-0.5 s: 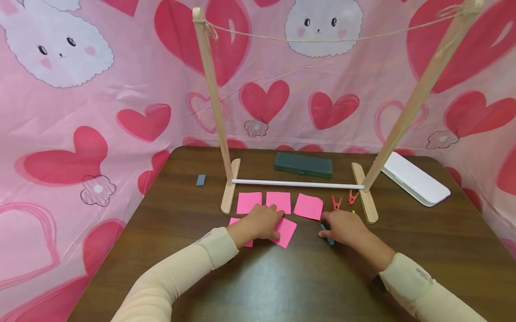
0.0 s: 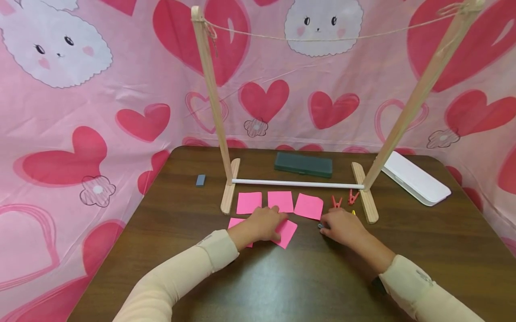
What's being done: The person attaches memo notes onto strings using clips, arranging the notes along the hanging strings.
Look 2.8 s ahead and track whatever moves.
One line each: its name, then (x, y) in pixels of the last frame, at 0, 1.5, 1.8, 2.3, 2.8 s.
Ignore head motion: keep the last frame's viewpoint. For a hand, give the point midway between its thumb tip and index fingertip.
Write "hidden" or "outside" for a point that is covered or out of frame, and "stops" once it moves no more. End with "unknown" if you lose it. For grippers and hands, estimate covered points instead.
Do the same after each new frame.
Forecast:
pink memo note: (284, 232) (297, 200) (302, 177) (312, 133) (318, 97)
light blue clothespin: (322, 227) (322, 192) (330, 168) (337, 108) (345, 28)
left hand: (284, 231) (295, 197) (299, 180) (306, 135) (314, 102)
right hand: (324, 233) (322, 190) (332, 163) (338, 96) (346, 5)

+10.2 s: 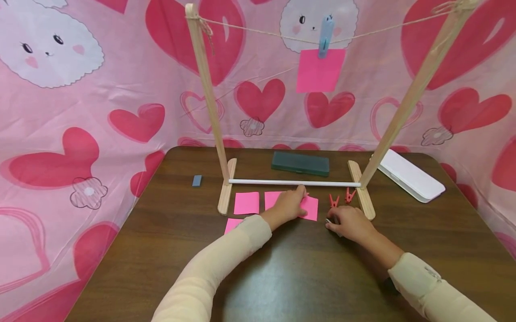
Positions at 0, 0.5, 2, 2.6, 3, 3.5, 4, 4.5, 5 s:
pink memo note: (308, 207) (311, 211) (319, 196) (324, 177) (333, 168) (336, 156) (340, 143) (347, 135) (350, 121)
gray clothespin: (331, 224) (333, 221) (341, 207) (347, 187) (354, 175) (363, 156) (364, 142) (374, 131) (376, 114)
left hand: (307, 206) (310, 212) (317, 201) (322, 187) (330, 176) (333, 167) (338, 155) (343, 145) (347, 134)
right hand: (329, 224) (329, 221) (339, 203) (350, 182) (357, 170) (368, 148) (366, 135) (375, 121) (378, 102)

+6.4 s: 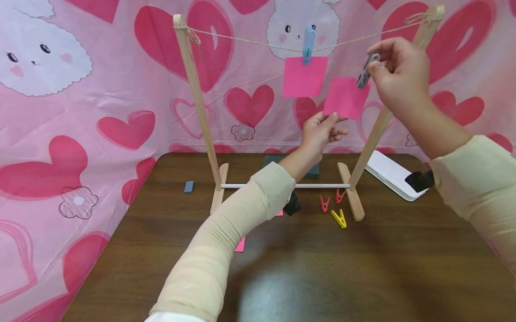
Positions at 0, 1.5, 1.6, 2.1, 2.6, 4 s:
pink memo note: (346, 98) (347, 90) (348, 90) (349, 82) (347, 80) (345, 77)
gray clothespin: (368, 71) hidden (363, 27) (361, 34) (359, 37) (353, 44)
left hand: (342, 112) (344, 103) (345, 103) (345, 97) (342, 95) (343, 91)

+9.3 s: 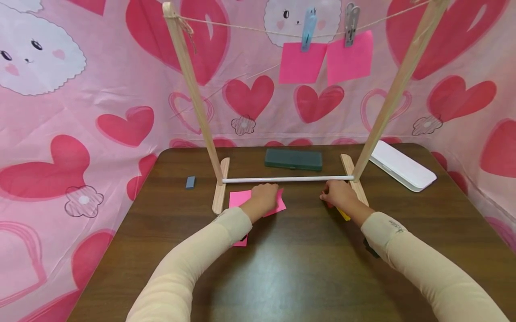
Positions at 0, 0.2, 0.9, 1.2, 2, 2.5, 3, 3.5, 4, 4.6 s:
pink memo note: (276, 202) (276, 204) (292, 201) (297, 199) (318, 176) (322, 169) (332, 155) (344, 139) (360, 121) (366, 102)
red clothespin: (326, 194) (325, 194) (331, 194) (332, 192) (347, 180) (358, 164) (363, 143) (375, 126) (390, 102) (397, 85)
left hand: (274, 199) (277, 199) (290, 199) (295, 196) (309, 183) (317, 177) (328, 163) (339, 149) (350, 132) (357, 112)
right hand: (325, 197) (324, 196) (330, 194) (331, 192) (346, 177) (361, 160) (364, 139) (375, 120) (388, 94) (396, 72)

